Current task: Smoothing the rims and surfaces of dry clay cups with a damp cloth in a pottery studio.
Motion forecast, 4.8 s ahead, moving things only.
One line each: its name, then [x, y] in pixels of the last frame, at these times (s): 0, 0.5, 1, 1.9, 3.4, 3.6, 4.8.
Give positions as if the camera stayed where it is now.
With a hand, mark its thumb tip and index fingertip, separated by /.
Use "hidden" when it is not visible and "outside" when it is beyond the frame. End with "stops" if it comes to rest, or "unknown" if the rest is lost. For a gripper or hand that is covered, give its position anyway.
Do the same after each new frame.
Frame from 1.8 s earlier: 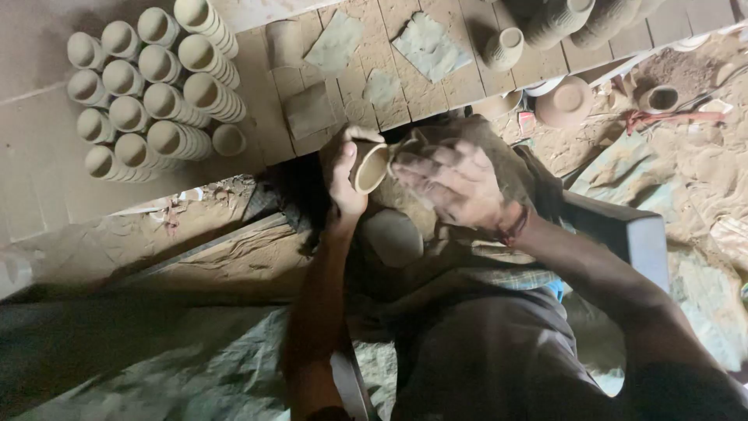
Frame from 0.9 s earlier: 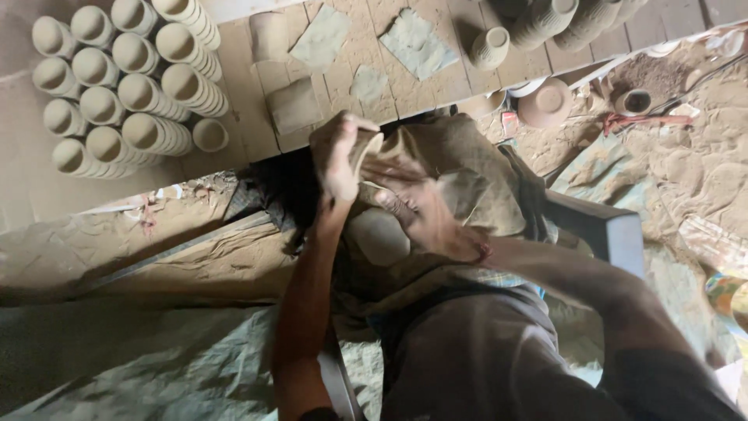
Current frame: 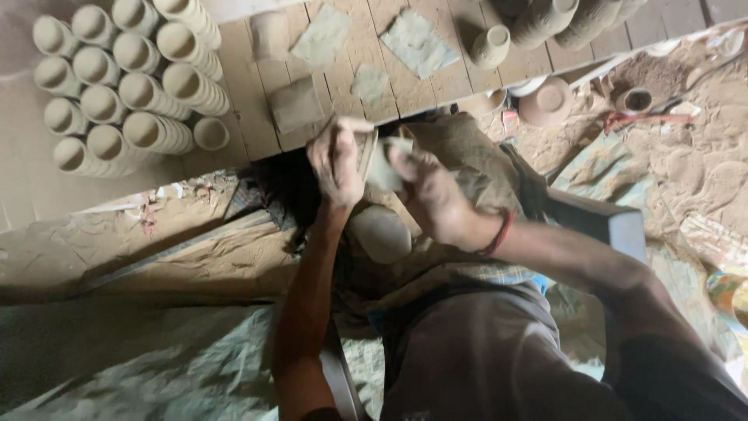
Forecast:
small clay cup: [362, 157] [369, 158] [378, 140] [397, 146] [354, 124] [368, 137] [333, 119]
small grey-green smoothing sheet: [388, 164] [394, 164] [413, 158] [439, 126] [434, 128] [437, 134] [427, 231]
left hand: [340, 132]/[366, 127] [352, 136]/[369, 132] [369, 136]/[382, 116] [416, 170]/[385, 127] [365, 135]/[346, 92] [353, 150]/[365, 96] [348, 124]/[317, 94]
right hand: [408, 159]/[383, 162] [396, 175]/[384, 180] [397, 167]/[387, 162] [452, 129]/[420, 120] [451, 131]/[423, 110] [453, 130]/[425, 113] [429, 222]/[424, 220]

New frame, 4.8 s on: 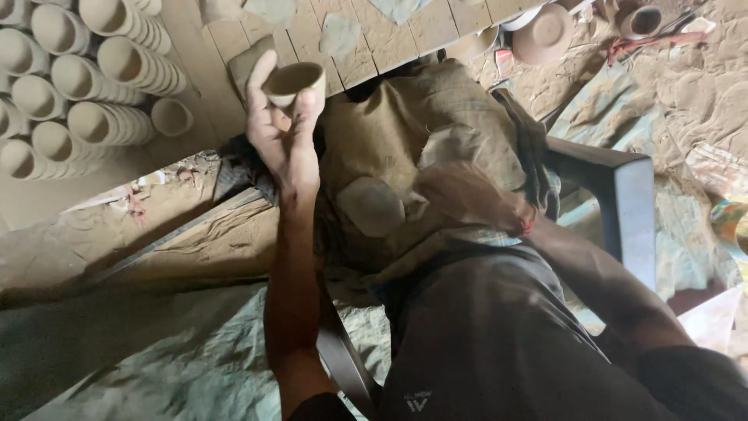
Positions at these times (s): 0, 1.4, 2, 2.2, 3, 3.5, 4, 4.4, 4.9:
small clay cup: [293, 89] [337, 117] [399, 142] [394, 127] [360, 121] [382, 126] [385, 119] [414, 140] [411, 141]
small grey-green smoothing sheet: [415, 203] [436, 215] stops
round grey smoothing pad: [370, 206] [397, 157] [420, 108] [423, 101] [420, 112] [428, 122] [423, 121] [424, 105] [424, 101]
left hand: [310, 94]/[271, 60] [321, 124]/[336, 76] [432, 154]/[403, 118] [427, 135]/[398, 96] [326, 123]/[356, 85] [390, 144]/[374, 95] [422, 134]/[387, 92] [435, 144]/[416, 107] [415, 158]/[412, 114]
right hand: [420, 190]/[415, 187] [415, 151]/[407, 134] [446, 106]/[399, 95] [441, 106]/[399, 102] [457, 92]/[414, 83] [456, 111]/[409, 84] [447, 108]/[404, 92] [450, 105]/[418, 80] [471, 91]/[421, 66]

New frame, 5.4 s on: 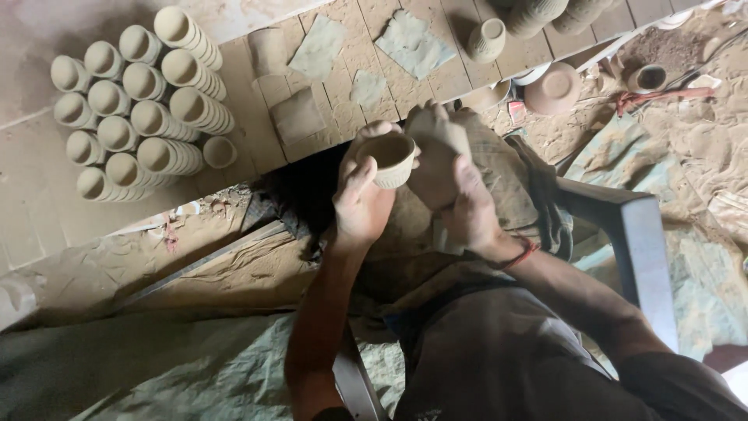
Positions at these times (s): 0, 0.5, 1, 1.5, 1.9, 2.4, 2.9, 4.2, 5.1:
small clay cup: [387, 159] [419, 180] [405, 150] [418, 178] [388, 167] [378, 156] [385, 156] [383, 147] [368, 149]
round grey smoothing pad: [437, 158] [427, 142] [436, 143] [430, 125] [435, 143] [439, 138] [436, 146] [432, 177] [424, 189]
left hand: [369, 163]/[387, 126] [437, 188]/[416, 151] [435, 166]/[413, 131] [421, 193]/[415, 151] [367, 166]/[387, 136] [348, 148]/[378, 125] [358, 156]/[380, 124] [410, 157]/[382, 132] [360, 162]/[357, 124]
right hand: [465, 156]/[433, 133] [458, 144]/[419, 125] [456, 143]/[420, 120] [470, 123]/[435, 108] [473, 126]/[433, 117] [459, 138]/[425, 124] [457, 149]/[424, 133] [440, 170]/[410, 143] [420, 199]/[400, 171]

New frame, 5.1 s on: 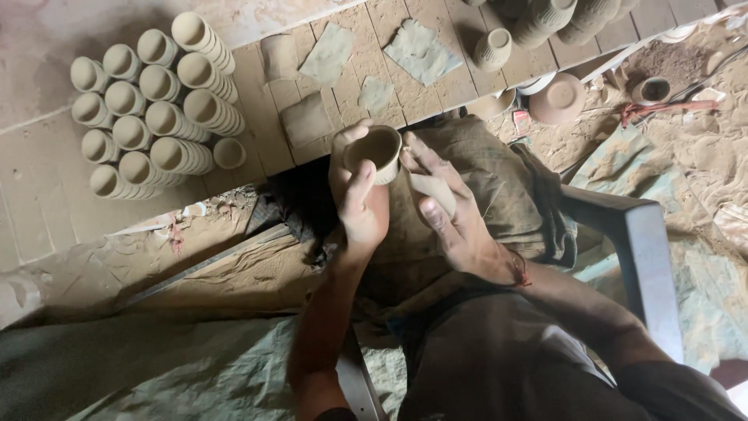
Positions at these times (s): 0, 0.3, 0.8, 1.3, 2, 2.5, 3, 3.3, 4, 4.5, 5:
small clay cup: [374, 154] [373, 154] [369, 149] [423, 177] [374, 156] [382, 163] [380, 148] [424, 180] [431, 201] [326, 175] [336, 176]
round grey smoothing pad: [429, 193] [428, 186] [428, 183] [445, 141] [426, 193] [430, 168] [430, 168] [434, 139] [449, 149] [486, 161] [484, 167]
left hand: [366, 166]/[363, 130] [386, 171]/[362, 139] [394, 159]/[362, 136] [440, 188]/[421, 158] [357, 165]/[364, 130] [393, 172]/[374, 141] [406, 156]/[373, 133] [448, 194]/[428, 159] [447, 207]/[435, 177] [351, 190]/[297, 156] [363, 193]/[301, 158]
right hand: [425, 203]/[404, 176] [424, 192]/[402, 166] [431, 184]/[408, 167] [453, 145]/[424, 132] [420, 205]/[400, 163] [420, 177]/[402, 142] [434, 150]/[402, 123] [447, 132]/[415, 122] [480, 132]/[439, 113] [514, 143]/[489, 131] [511, 154]/[486, 143]

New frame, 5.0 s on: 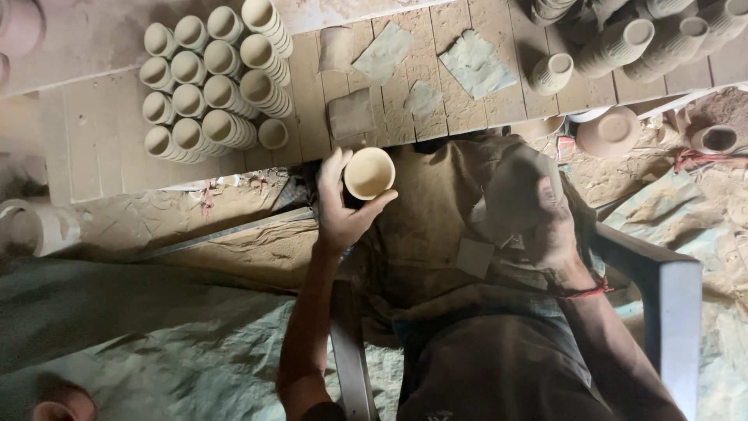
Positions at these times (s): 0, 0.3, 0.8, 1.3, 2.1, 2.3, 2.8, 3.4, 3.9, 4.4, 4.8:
small clay cup: [369, 174] [400, 172] [427, 182] [433, 171] [418, 155] [423, 153] [428, 157] [414, 141] [371, 161] [382, 163] [418, 157]
round grey smoothing pad: [519, 189] [500, 175] [451, 161] [462, 165] [439, 158] [457, 161] [450, 178] [470, 151] [485, 199] stops
left hand: [393, 195]/[340, 152] [406, 192]/[387, 142] [397, 151]/[428, 149] [404, 140]/[439, 136] [393, 130]/[426, 132] [400, 126]/[429, 133] [386, 149]/[413, 128] [432, 135]/[423, 131] [351, 126]/[370, 130] [361, 133]/[385, 132] [423, 142]/[422, 144]
right hand: [549, 181]/[525, 166] [505, 190]/[502, 147] [450, 193]/[443, 129] [458, 187]/[438, 151] [442, 206]/[428, 169] [436, 218]/[425, 178] [415, 231]/[406, 192] [495, 141]/[469, 123] [507, 185]/[484, 173] [507, 195]/[488, 191] [501, 191]/[487, 193]

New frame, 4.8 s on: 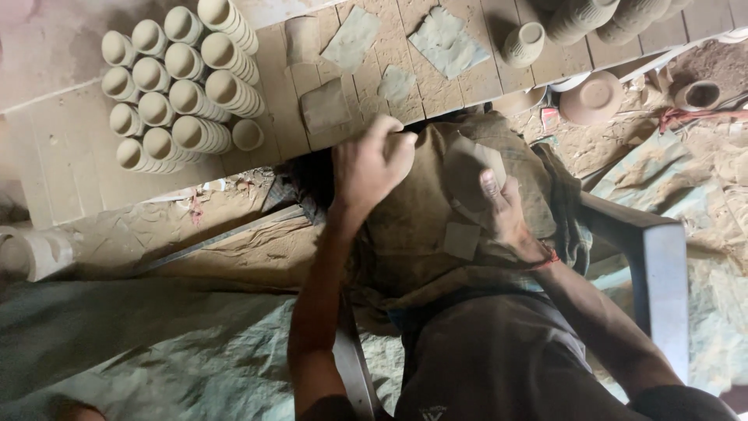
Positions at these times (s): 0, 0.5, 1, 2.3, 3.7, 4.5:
small clay cup: [394, 146] [386, 145] [392, 140] [381, 130] [378, 135] [392, 141]
round grey smoothing pad: [472, 178] [476, 175] [482, 166] [485, 149] [476, 149] [472, 158]
left hand: [398, 131]/[398, 131] [384, 117]/[392, 126] [364, 113]/[398, 114] [363, 126]/[385, 110] [355, 132]/[381, 117] [369, 137]/[393, 119]
right hand: [486, 172]/[473, 174] [489, 175]/[470, 170] [503, 165]/[496, 165] [509, 153]/[505, 139] [501, 146]/[486, 143] [495, 155]/[484, 140]

